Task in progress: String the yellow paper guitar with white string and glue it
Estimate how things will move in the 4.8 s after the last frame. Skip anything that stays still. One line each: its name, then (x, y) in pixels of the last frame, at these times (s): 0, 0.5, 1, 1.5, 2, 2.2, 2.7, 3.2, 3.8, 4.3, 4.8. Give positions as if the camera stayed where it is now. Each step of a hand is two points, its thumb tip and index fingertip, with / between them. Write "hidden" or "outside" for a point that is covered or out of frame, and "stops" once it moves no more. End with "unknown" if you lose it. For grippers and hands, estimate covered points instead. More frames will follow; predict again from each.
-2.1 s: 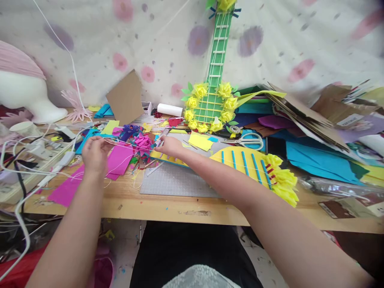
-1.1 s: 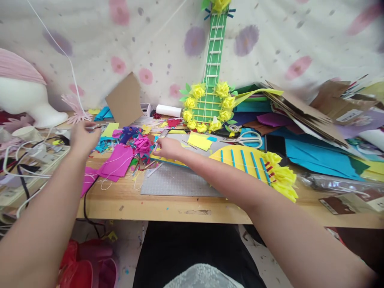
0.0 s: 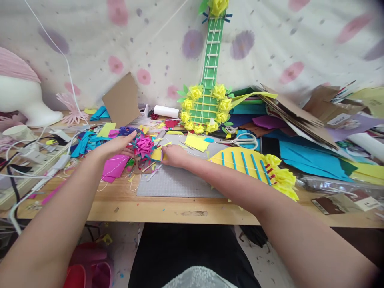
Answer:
yellow paper guitar: (220, 162) (227, 163) (227, 163) (227, 163) (227, 162) (226, 163) stops
white string: (114, 167) (127, 157) (114, 161) (120, 154) (116, 153) (122, 158) (164, 141) (164, 141) (163, 141) (166, 143) (168, 142)
left hand: (140, 132)/(137, 138) (141, 139)/(138, 134) (122, 144)/(116, 143) (130, 135)/(126, 129) (103, 138)/(99, 133) (130, 136)/(125, 127) (166, 139)/(167, 138) (165, 141)/(165, 143) (160, 142)/(168, 137) (160, 153)/(172, 136) (161, 149)/(173, 136)
right hand: (161, 162)/(162, 153) (170, 155)/(171, 149) (164, 154)/(167, 146) (164, 153)/(169, 147) (164, 152)/(168, 145) (161, 142)/(166, 144) (165, 131)/(164, 147) (161, 149)/(166, 137) (160, 153)/(167, 146) stops

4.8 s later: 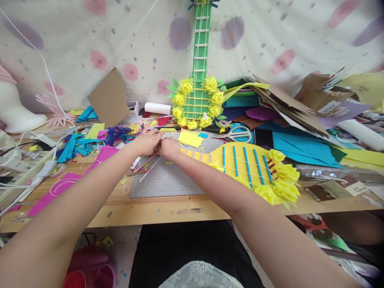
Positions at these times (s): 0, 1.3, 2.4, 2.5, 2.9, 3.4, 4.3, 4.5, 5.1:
white string: (160, 141) (186, 143) (182, 143) (182, 143) (175, 142) (165, 141) (167, 139) (163, 136) (159, 134)
left hand: (154, 149)/(165, 134) (154, 148)/(163, 137) (153, 146)/(160, 139) (152, 146)/(159, 139) (153, 146)/(160, 139) (152, 145)/(161, 140) (152, 144)/(162, 137) (150, 138)/(157, 131) (155, 142)/(155, 142)
right hand: (152, 153)/(159, 144) (215, 150)/(216, 150) (203, 150)/(204, 149) (202, 149)/(203, 148) (186, 147)/(187, 148) (169, 146)/(169, 146) (172, 140)/(172, 140) (170, 137)/(171, 136) (160, 126)/(165, 126)

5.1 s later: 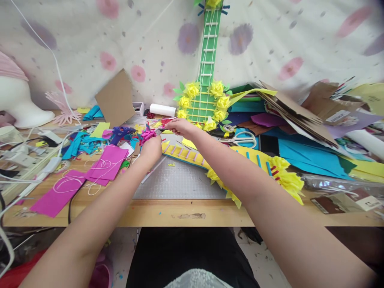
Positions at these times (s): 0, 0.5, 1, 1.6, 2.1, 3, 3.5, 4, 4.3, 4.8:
white string: (164, 135) (164, 138) (163, 140) (163, 139) (166, 145) (166, 144) (167, 144) (166, 144) (167, 143) (166, 133)
right hand: (165, 128)/(170, 128) (165, 136)/(166, 135) unknown

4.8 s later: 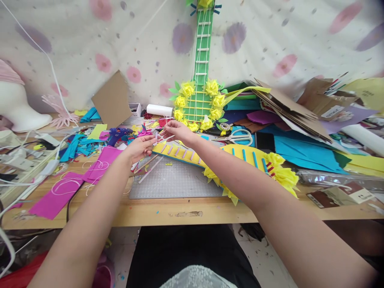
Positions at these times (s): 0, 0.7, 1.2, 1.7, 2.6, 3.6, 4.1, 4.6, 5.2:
white string: (161, 133) (162, 140) (157, 138) (158, 137) (156, 138) (160, 141) (156, 135) (159, 137) (166, 141)
left hand: (159, 141)/(158, 139) (157, 139)/(156, 138) (159, 139)/(160, 138) (159, 139)/(157, 138) (152, 140)/(156, 140) (158, 141)/(145, 127) (153, 131)/(149, 133) (158, 130)/(158, 138) (163, 147)/(165, 145)
right hand: (164, 128)/(166, 130) (167, 141)/(169, 140) (156, 140)/(155, 138) (153, 151)/(155, 133) (154, 148)/(160, 141) (155, 150)/(161, 144) (155, 147)/(157, 139) (154, 148)/(159, 144) (166, 152)/(166, 139)

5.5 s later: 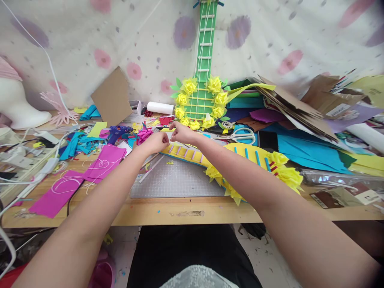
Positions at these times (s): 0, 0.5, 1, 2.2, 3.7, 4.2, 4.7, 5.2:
white string: (169, 136) (171, 140) (174, 142) (172, 140) (174, 144) stops
left hand: (168, 144)/(168, 144) (172, 142)/(169, 143) (175, 142)/(171, 143) (169, 139)/(167, 136) (175, 148)/(167, 138) stops
right hand: (172, 140)/(169, 129) (176, 145)/(171, 141) (176, 141)/(176, 142) (173, 142)/(174, 135) (182, 147)/(175, 141) (184, 142)/(176, 139) (177, 143)/(176, 140) (177, 148)/(174, 146)

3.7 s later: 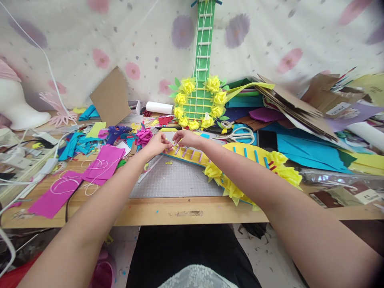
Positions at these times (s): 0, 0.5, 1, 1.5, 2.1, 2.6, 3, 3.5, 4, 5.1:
left hand: (174, 148)/(166, 138) (174, 145)/(165, 136) (173, 145)/(166, 136) (173, 147)/(167, 137) (176, 143)/(165, 138) (176, 144)/(165, 139) (175, 142)/(164, 139) (174, 139)/(164, 136) (174, 141)/(166, 138) (170, 139)/(162, 138)
right hand: (180, 146)/(174, 141) (183, 142)/(175, 139) (175, 143)/(175, 140) (175, 148)/(173, 146) (176, 148)/(176, 146) (175, 150)/(175, 145) (176, 147)/(176, 148) (174, 143)/(174, 138) (174, 141)/(175, 136) (180, 143)/(179, 140)

